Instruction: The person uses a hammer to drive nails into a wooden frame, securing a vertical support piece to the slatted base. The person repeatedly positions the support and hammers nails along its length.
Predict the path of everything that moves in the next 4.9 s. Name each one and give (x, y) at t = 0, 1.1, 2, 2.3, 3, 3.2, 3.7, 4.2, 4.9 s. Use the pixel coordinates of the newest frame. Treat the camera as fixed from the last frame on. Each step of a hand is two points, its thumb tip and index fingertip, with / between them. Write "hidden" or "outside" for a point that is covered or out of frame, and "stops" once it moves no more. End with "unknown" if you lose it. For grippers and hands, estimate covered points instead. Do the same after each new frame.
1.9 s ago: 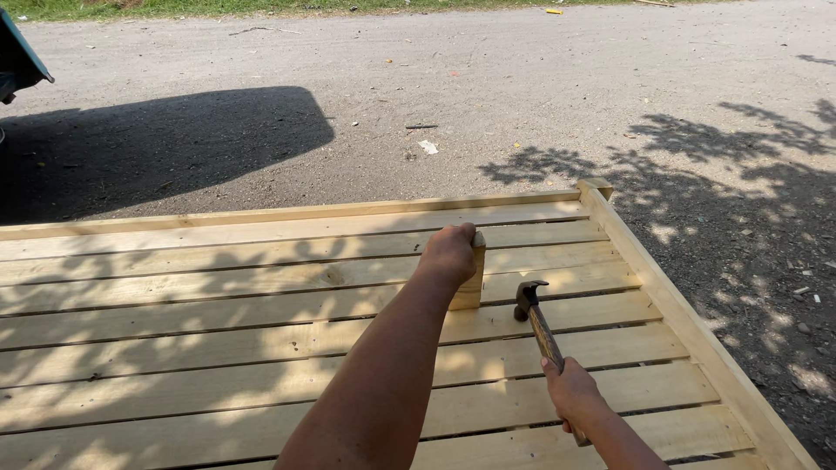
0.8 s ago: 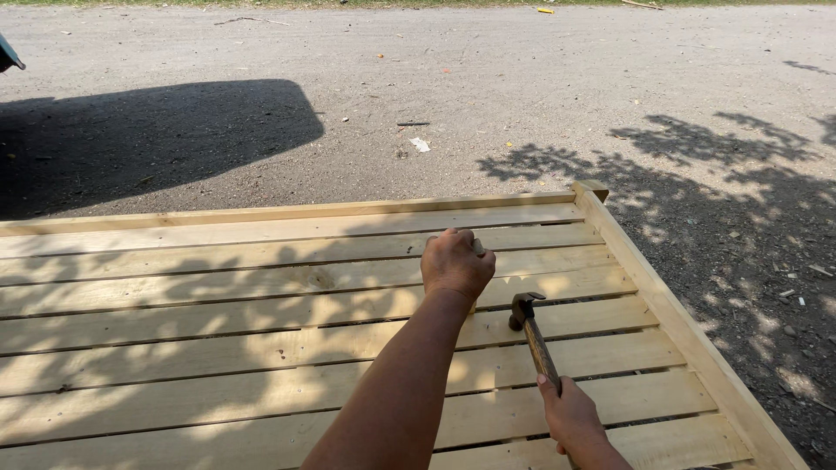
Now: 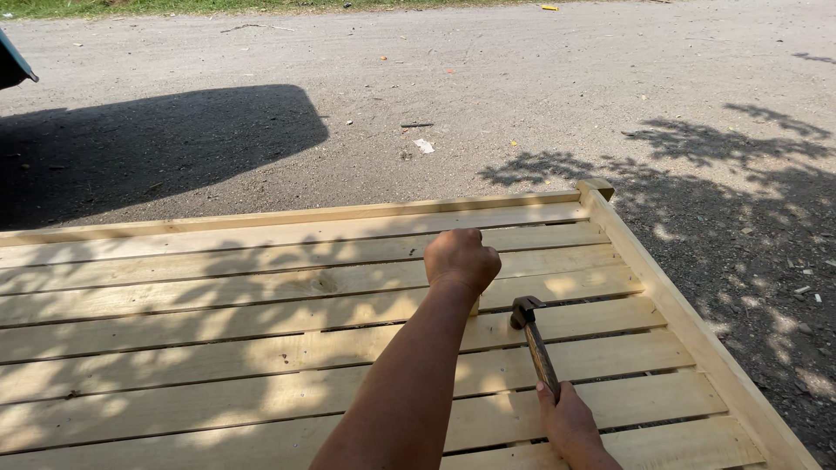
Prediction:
claw hammer with wooden handle: (538, 354) (527, 353) (522, 356) (526, 344) (518, 359) (517, 355) stops
right hand: (539, 381)/(552, 402) (531, 378)/(542, 407) (527, 380)/(535, 406) (525, 365)/(534, 388) (515, 382)/(524, 402) (516, 374)/(521, 401) (519, 370)/(527, 398) (519, 376)/(526, 398) (523, 371)/(531, 405)

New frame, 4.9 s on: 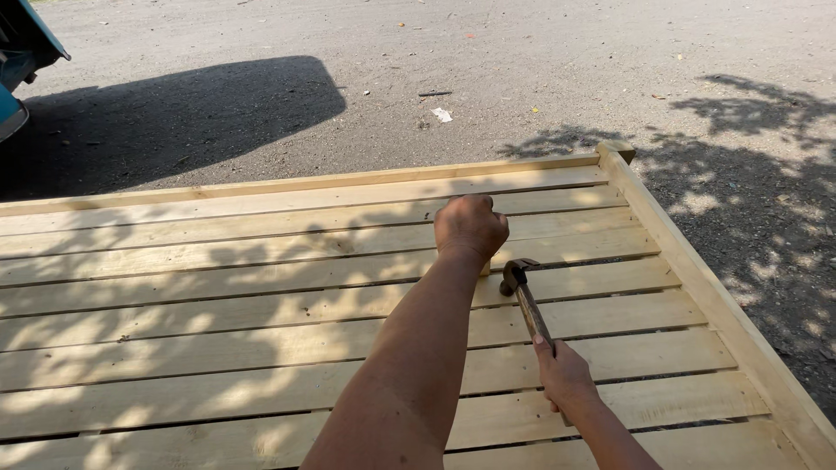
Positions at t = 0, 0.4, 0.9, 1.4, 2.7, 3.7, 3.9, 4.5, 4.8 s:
claw hammer with wooden handle: (532, 315) (533, 321) (536, 323) (529, 322) (544, 296) (534, 327) (540, 325) (539, 333) (551, 335)
right hand: (537, 336)/(544, 368) (532, 341)/(543, 372) (537, 341)/(542, 372) (532, 341)/(544, 371) (546, 320)/(543, 344) (537, 344)/(547, 367) (548, 343)/(551, 376) (544, 349)/(549, 381) (555, 363)/(552, 393)

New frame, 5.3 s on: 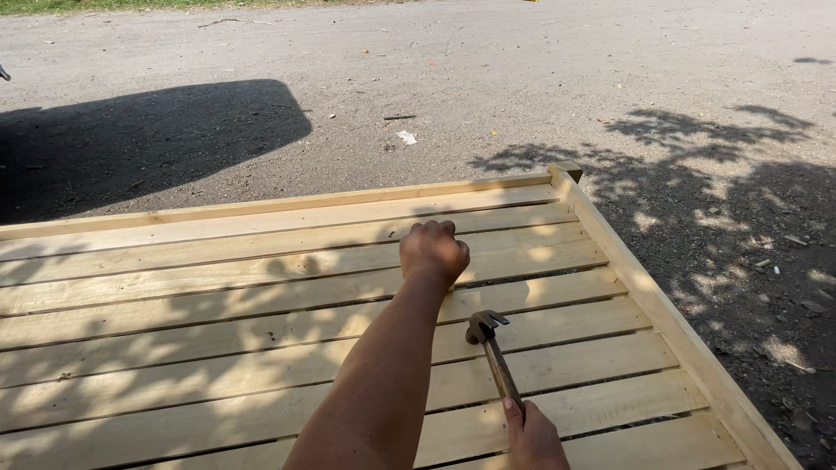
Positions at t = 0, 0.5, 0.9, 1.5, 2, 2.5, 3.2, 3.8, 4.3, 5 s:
claw hammer with wooden handle: (500, 373) (496, 374) (503, 340) (507, 341) (508, 340) (582, 347) (601, 336) (605, 281) (600, 291) (647, 330)
small wooden wedge block: hidden (438, 266) (441, 270) (441, 270) (458, 247) (536, 271) (562, 253) (556, 255) (558, 256) (583, 246)
left hand: (458, 243)/(450, 242) (445, 252)/(443, 236) (448, 258)/(448, 252) (448, 260)/(446, 252) (473, 241)/(466, 225) (539, 281)/(528, 258) (567, 241)/(562, 232) (553, 251)/(536, 221) (560, 257)/(539, 220) (584, 254)/(576, 229)
right hand: (507, 395)/(514, 415) (504, 398)/(515, 420) (507, 360)/(517, 382) (512, 363)/(519, 387) (511, 365)/(515, 392) (584, 366)/(578, 397) (604, 352)/(588, 379) (609, 306)/(589, 330) (603, 317)/(588, 342) (651, 346)/(636, 373)

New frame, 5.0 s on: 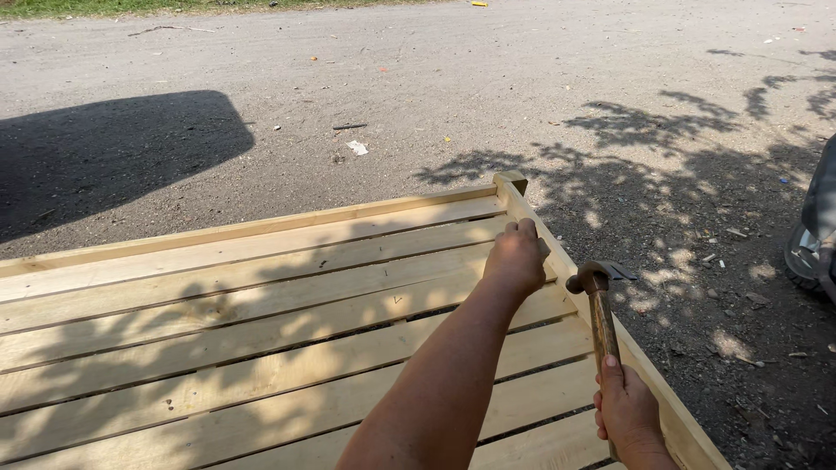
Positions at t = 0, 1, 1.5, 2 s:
claw hammer with wooden handle: (604, 339) (564, 286) (573, 272) (618, 253)
left hand: (537, 266)/(527, 240) (524, 265)/(504, 227) (517, 257)/(497, 221) (517, 255)/(497, 222)
right hand: (609, 357)/(596, 385) (574, 314)/(568, 345) (582, 302)/(563, 328) (633, 283)/(608, 309)

